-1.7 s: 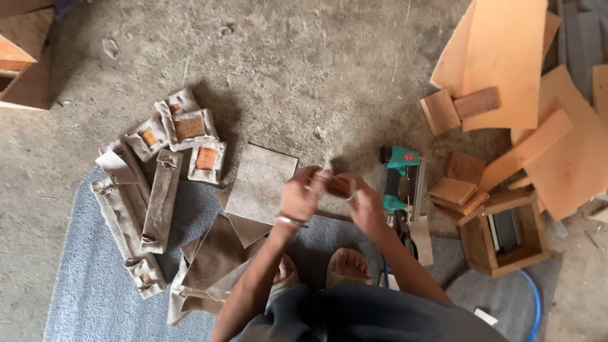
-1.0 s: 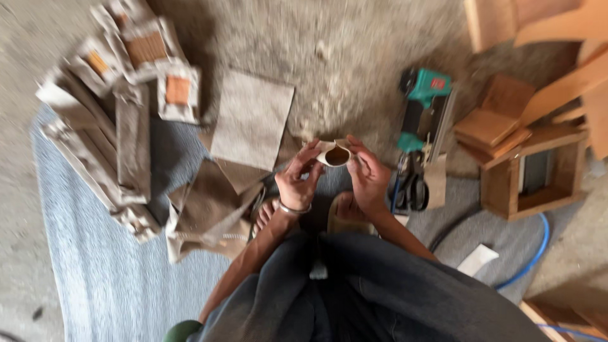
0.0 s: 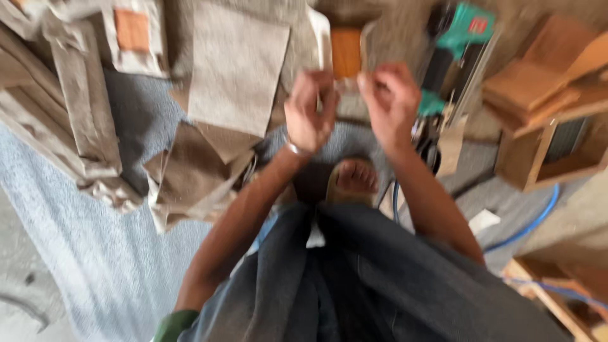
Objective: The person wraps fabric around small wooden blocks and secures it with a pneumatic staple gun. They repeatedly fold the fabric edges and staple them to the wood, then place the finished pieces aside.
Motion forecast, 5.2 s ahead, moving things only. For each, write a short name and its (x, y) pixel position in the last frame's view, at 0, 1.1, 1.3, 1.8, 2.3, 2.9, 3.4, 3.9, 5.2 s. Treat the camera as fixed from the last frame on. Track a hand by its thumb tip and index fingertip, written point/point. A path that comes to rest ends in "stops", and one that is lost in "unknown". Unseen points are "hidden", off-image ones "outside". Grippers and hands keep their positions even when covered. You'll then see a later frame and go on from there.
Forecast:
fabric-wrapped orange wooden block: (344, 52) (346, 51) (344, 52) (343, 50) (345, 57) (343, 51) (340, 49) (337, 86) (345, 118)
teal pneumatic staple gun: (454, 59) (455, 63) (479, 76) (385, 124) (367, 129) (363, 118) (454, 55) (458, 71) (458, 71)
left hand: (336, 80)/(332, 77) (344, 86)/(317, 79) (343, 86)/(315, 76) (337, 85)/(314, 80) (325, 90)/(321, 87) (295, 78)/(297, 75) (314, 65)/(307, 42) (315, 83)/(315, 71) (323, 125)/(326, 115)
right hand: (360, 70)/(368, 70) (419, 87)/(471, 59) (449, 86)/(476, 65) (369, 147)/(380, 150) (358, 153)/(370, 156) (356, 144)/(363, 144) (413, 96)/(444, 64) (377, 86)/(367, 76) (353, 115)/(351, 102)

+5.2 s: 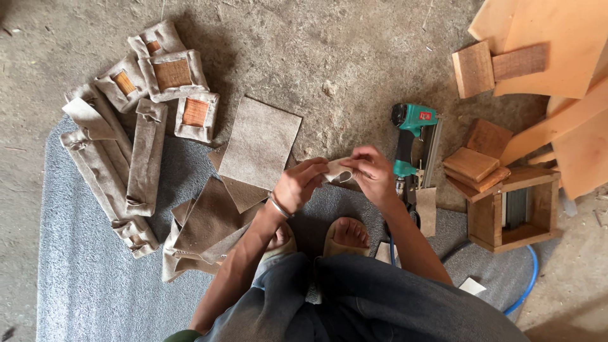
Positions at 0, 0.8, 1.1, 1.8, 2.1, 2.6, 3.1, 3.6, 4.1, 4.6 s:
fabric-wrapped orange wooden block: (339, 171) (328, 162) (328, 161) (328, 158) (327, 154) (328, 156) (238, 126) (161, 99) stops
teal pneumatic staple gun: (414, 141) (414, 141) (414, 141) (393, 150) (347, 159) (346, 157) (403, 212) (392, 226) stops
light brown wooden block: (473, 69) (473, 69) (473, 69) (473, 69) (473, 69) (473, 69) (473, 69) (473, 69) (472, 74) (329, 162)
fabric sheet with pale grey face and brown back: (259, 143) (259, 143) (259, 143) (259, 143) (259, 143) (259, 143) (259, 143) (259, 143) (303, 161) (233, 137)
left hand: (323, 176)/(326, 169) (312, 157)/(317, 147) (320, 170)/(325, 147) (318, 166)/(322, 144) (319, 163)/(320, 141) (291, 141)/(289, 128) (262, 152)/(241, 125) (241, 151)/(232, 150) (314, 193)/(319, 186) (213, 145)/(209, 142)
right hand: (345, 171)/(343, 161) (343, 158)/(334, 144) (346, 168)/(337, 150) (390, 159)/(391, 160) (347, 170)/(356, 158) (349, 172)/(355, 173) (389, 218)/(406, 204) (427, 153)/(436, 150) (451, 94)/(489, 80) (340, 178)/(336, 140)

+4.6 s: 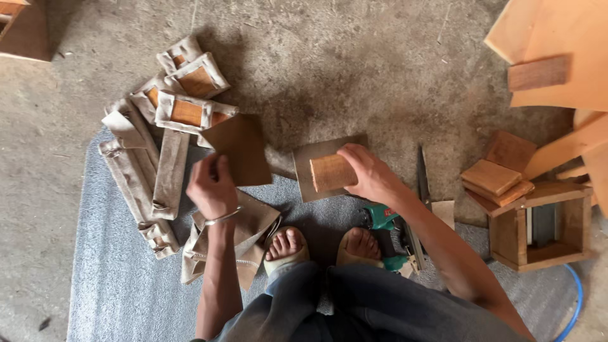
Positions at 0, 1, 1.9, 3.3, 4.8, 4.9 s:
teal pneumatic staple gun: (391, 234) (388, 231) (362, 158) (442, 148) stops
light brown wooden block: (333, 173) (334, 170) (333, 162) (342, 154) (342, 161) (342, 160)
fabric sheet with pale grey face and brown back: (239, 149) (213, 154) stops
small brown-backed fabric piece: (328, 169) (336, 181) (320, 171) (334, 158) (343, 163) (343, 162)
left hand: (219, 157)/(216, 154) (322, 155)/(318, 155) (316, 164)/(323, 150) (317, 166)/(315, 166) (340, 161)/(341, 144) (338, 166)/(339, 151)
right hand: (344, 188)/(339, 151) (374, 250)/(398, 228) (358, 166)/(369, 165) (380, 164)/(389, 162) (345, 133)/(340, 131) (342, 135)/(340, 135)

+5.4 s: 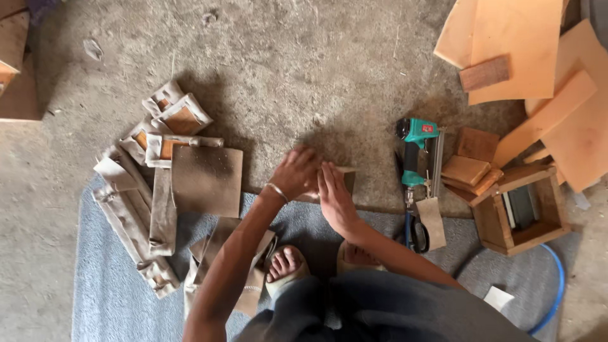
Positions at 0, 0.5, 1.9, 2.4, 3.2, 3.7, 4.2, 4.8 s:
teal pneumatic staple gun: (418, 151) (413, 150) (343, 172) (369, 167) (404, 166) stops
light brown wooden block: (321, 181) (335, 175) (329, 175) (333, 176) (333, 189) (322, 198) stops
small brown-backed fabric piece: (323, 181) (339, 174) (329, 175) (333, 177) (327, 192) (322, 201) (326, 202) (327, 201)
left hand: (319, 195)/(322, 157) (330, 197)/(320, 164) (334, 195)/(319, 174) (309, 184)/(304, 169) (302, 177)/(311, 179) (296, 201)/(295, 197) (313, 212)/(308, 200) (319, 204)/(316, 198)
right hand: (328, 195)/(323, 175) (392, 164)/(420, 145) (343, 185)/(349, 187) (365, 182)/(374, 178) (335, 197)/(337, 181) (337, 199)/(339, 189) stops

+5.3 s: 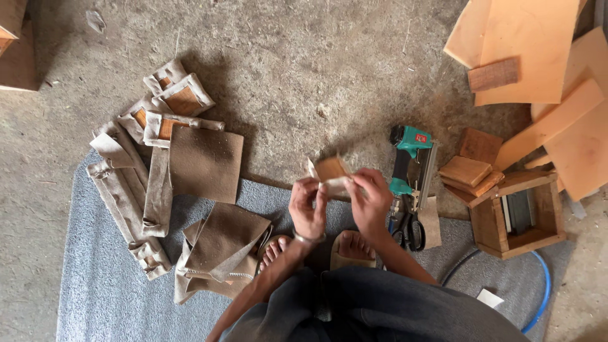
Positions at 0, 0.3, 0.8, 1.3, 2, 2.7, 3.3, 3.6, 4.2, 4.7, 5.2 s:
teal pneumatic staple gun: (410, 161) (410, 161) (410, 161) (410, 161) (396, 178) (354, 184) (349, 185) (347, 186) (396, 162) (388, 170) (388, 170)
light brown wooden block: (331, 172) (328, 162) (321, 151) (320, 148) (321, 148) (320, 148) (323, 147) (329, 148) (329, 152) (325, 170) (336, 177)
small brown-backed fabric piece: (330, 173) (327, 162) (319, 151) (319, 148) (320, 148) (318, 148) (321, 147) (327, 148) (329, 154) (328, 170) (335, 180)
left hand: (322, 184)/(321, 182) (325, 187)/(320, 185) (326, 176)/(315, 170) (336, 166)/(322, 163) (335, 163)/(321, 160) (330, 163)/(319, 163) (319, 175)/(316, 171) (317, 176)/(316, 173) (308, 152)/(343, 140) (316, 170)/(315, 142) (316, 182)/(311, 170)
right hand: (347, 180)/(350, 176) (346, 178)/(348, 174) (335, 166)/(338, 160) (335, 171)/(347, 152) (392, 184)/(394, 182) (358, 200)/(363, 193) (354, 202)/(364, 204) (352, 202)/(361, 202) (385, 179)/(408, 157) (324, 180)/(328, 160) (342, 186)/(353, 168)

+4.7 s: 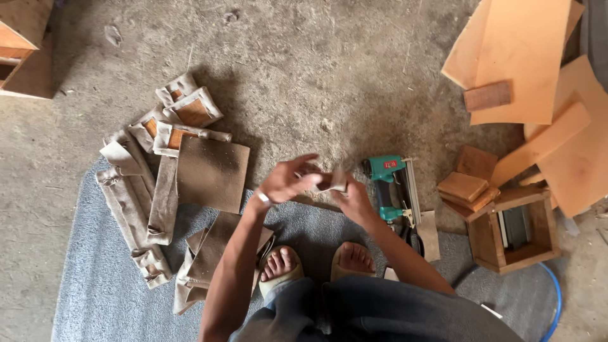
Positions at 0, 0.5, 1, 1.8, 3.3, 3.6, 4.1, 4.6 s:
light brown wooden block: (329, 181) (339, 189) (336, 188) (333, 187) (330, 183) (329, 184) (317, 159) (316, 159)
small brown-backed fabric piece: (332, 181) (338, 191) (335, 190) (333, 188) (330, 184) (329, 185) (316, 159) (315, 159)
left hand: (321, 180)/(320, 155) (320, 193)/(315, 181) (321, 191)/(319, 183) (324, 187)/(318, 180) (326, 189)/(326, 183) (322, 189)/(320, 190) (311, 174)/(309, 175) (306, 177)/(304, 174)
right hand: (328, 192)/(332, 173) (345, 197)/(356, 180) (347, 198)/(350, 188) (343, 190)/(348, 187) (342, 190)/(348, 182) (341, 190)/(346, 188) (330, 173)/(335, 171) (325, 173)/(333, 172)

